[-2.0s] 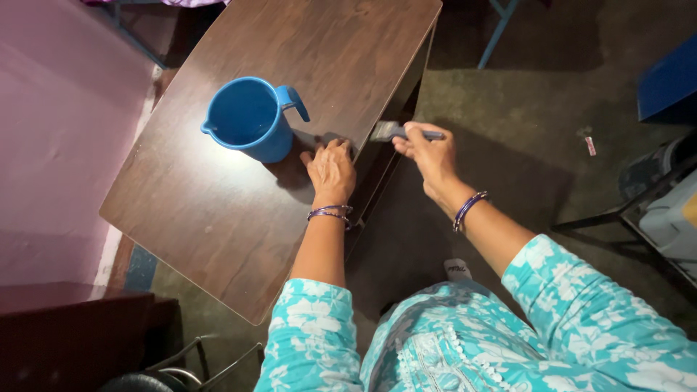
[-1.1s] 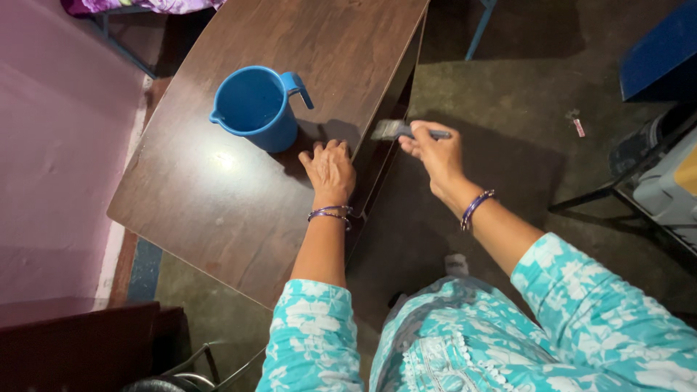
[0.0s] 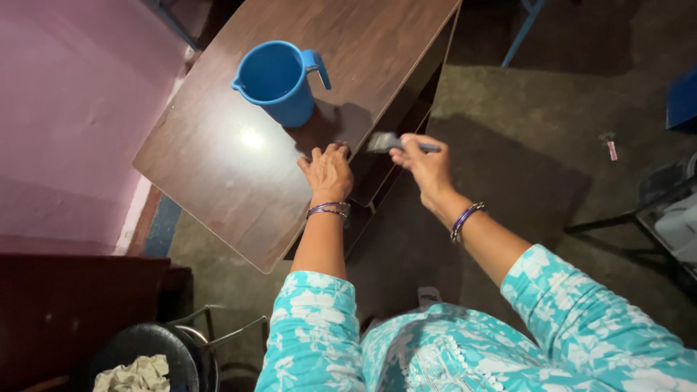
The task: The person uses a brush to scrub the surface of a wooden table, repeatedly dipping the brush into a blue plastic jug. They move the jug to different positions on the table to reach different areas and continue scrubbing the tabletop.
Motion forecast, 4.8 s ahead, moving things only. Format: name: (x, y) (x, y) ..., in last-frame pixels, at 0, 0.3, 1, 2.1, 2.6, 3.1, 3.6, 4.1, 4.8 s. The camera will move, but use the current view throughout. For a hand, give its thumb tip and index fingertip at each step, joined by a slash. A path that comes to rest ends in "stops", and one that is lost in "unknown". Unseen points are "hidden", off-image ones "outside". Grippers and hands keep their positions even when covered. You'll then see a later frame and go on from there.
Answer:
grey-handled paintbrush: (401, 144) (387, 152) (350, 206) (324, 238) (353, 182) (319, 221) (288, 254) (263, 286) (249, 281)
left hand: (337, 162)/(347, 152) (328, 170)/(337, 165) (304, 199)/(313, 194) (280, 229)/(288, 224) (282, 229)/(285, 217) (269, 243)/(267, 225) (249, 266)/(245, 248) (228, 278)/(232, 261) (222, 268)/(226, 255)
right hand: (407, 138)/(400, 139) (391, 147)/(388, 147) (352, 199)/(348, 199) (327, 231)/(323, 231) (345, 188)/(346, 174) (318, 228)/(313, 216) (287, 261)/(285, 249) (262, 291)/(261, 279) (249, 284)/(248, 270)

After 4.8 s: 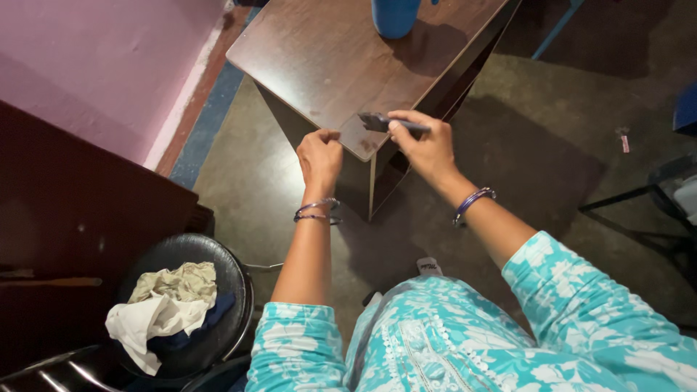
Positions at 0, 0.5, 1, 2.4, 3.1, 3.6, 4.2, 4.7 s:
grey-handled paintbrush: (391, 124) (352, 132) (353, 126) (327, 103) (314, 104) (273, 83) (260, 69) (305, 85)
left hand: (332, 139)/(335, 129) (351, 137)/(355, 138) (336, 121)/(337, 116) (331, 106)/(322, 104) (318, 109)/(313, 100) (276, 82)/(267, 76) (266, 71)/(256, 65) (309, 88)/(300, 80)
right hand: (393, 125)/(390, 115) (365, 153)/(358, 135) (369, 128)/(349, 114) (373, 97)/(370, 79) (368, 94)/(366, 92) (366, 96)/(369, 99) (366, 96)/(367, 98) (365, 96)/(365, 91)

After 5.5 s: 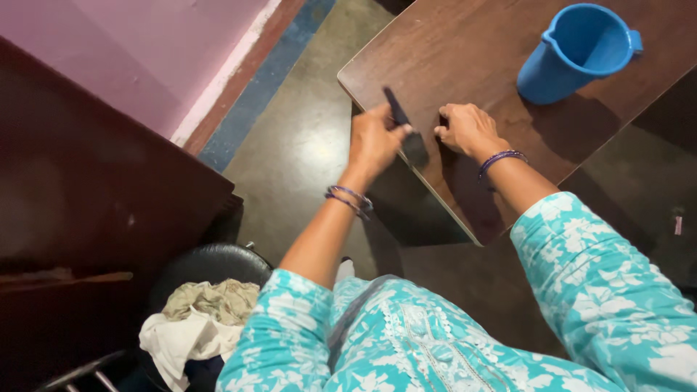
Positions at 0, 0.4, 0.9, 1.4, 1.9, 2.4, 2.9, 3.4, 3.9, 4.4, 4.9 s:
grey-handled paintbrush: (403, 124) (357, 71) (346, 56) (388, 79) (374, 51) (425, 70) (496, 104) (547, 147) (551, 173) (527, 176) (539, 199)
left hand: (409, 127)/(402, 116) (359, 69)/(353, 59) (350, 61)/(344, 51) (388, 84)/(383, 75) (372, 53)/(374, 34) (421, 77)/(417, 68) (496, 117)/(492, 105) (518, 158)/(520, 150) (472, 178)/(475, 169) (436, 179)/(437, 169) (457, 197)/(451, 193)
right hand: (437, 131)/(443, 119) (422, 129)/(433, 104) (424, 130)/(436, 106) (426, 131)/(436, 95) (422, 94)/(429, 64) (425, 91)/(433, 62) (491, 114)/(495, 98) (538, 146)/(546, 136) (552, 160)/(548, 163) (530, 165)/(531, 164) (543, 185)/(545, 187)

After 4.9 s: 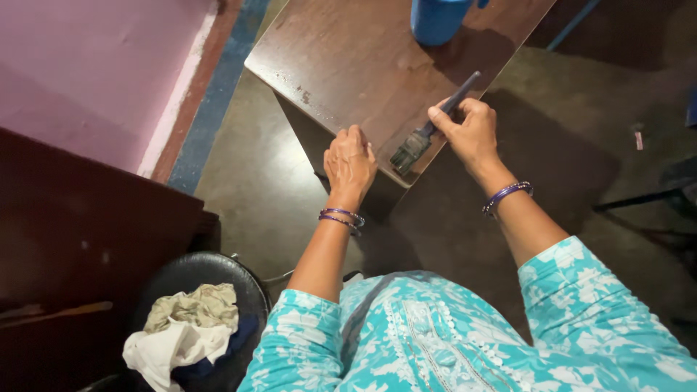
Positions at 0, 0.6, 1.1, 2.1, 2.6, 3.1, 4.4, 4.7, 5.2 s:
grey-handled paintbrush: (433, 124) (499, 107) (521, 89) (595, 18) (588, 54) (585, 84) (606, 1) outside outside
blue plastic jug: (441, 13) (441, 13) (441, 13) (441, 13) (441, 13) (441, 13) outside outside outside
left hand: (368, 143)/(361, 141) (412, 143)/(408, 139) (431, 125)/(430, 117) (472, 103)/(471, 94) (465, 102)/(465, 102) (460, 100)/(461, 104) (487, 1)/outside outside outside
right hand: (431, 110)/(436, 113) (499, 93)/(501, 92) (527, 76)/(525, 75) (602, 11)/(603, 7) (591, 51)/(593, 47) (593, 85)/(589, 78) (609, 4)/outside outside outside

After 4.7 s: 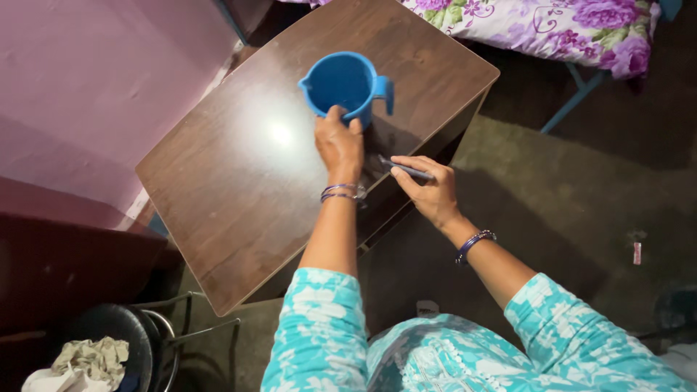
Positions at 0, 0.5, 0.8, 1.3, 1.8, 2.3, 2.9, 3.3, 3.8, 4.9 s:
grey-handled paintbrush: (396, 167) (403, 168) (394, 179) (360, 218) (314, 300) (285, 297) (184, 288) (170, 287) (173, 258) (172, 186)
blue plastic jug: (344, 89) (375, 76) (371, 79) (375, 90) stops
left hand: (354, 121)/(344, 113) (385, 107)/(374, 96) (383, 109)/(371, 86) (288, 196)/(293, 181) (247, 279)/(247, 267) (225, 298)/(226, 282) (137, 288)/(144, 276) (142, 280)/(147, 272) (145, 261)/(154, 251) (153, 184)/(160, 174)
right hand: (396, 172)/(396, 159) (400, 172)/(399, 159) (391, 181)/(392, 168) (363, 221)/(361, 210) (318, 302)/(316, 289) (286, 300)/(287, 286) (183, 293)/(190, 279) (167, 289)/(176, 276) (171, 259)/(178, 247) (170, 186)/(179, 178)

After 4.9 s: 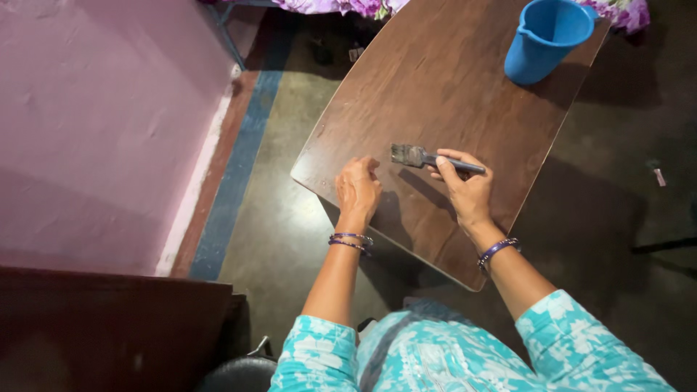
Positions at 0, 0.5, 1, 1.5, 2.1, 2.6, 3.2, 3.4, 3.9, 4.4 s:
grey-handled paintbrush: (435, 160) (401, 131) (337, 119) (347, 93) (434, 76) (496, 80) (471, 85) (469, 92) (468, 95) (463, 100)
left hand: (371, 176)/(375, 164) (338, 143)/(344, 134) (277, 121)/(284, 114) (280, 111)/(288, 103) (371, 88)/(379, 76) (453, 64)/(465, 46) (434, 49)/(443, 43) (440, 46)/(451, 38) (467, 37)/(483, 20) (486, 30)/(514, 1)
right hand: (441, 158)/(438, 151) (404, 129)/(403, 122) (341, 110)/(342, 112) (349, 87)/(351, 86) (446, 69)/(447, 72) (510, 76)/(509, 79) (483, 83)/(482, 88) (480, 91)/(481, 95) (477, 93)/(477, 99) (467, 101)/(470, 107)

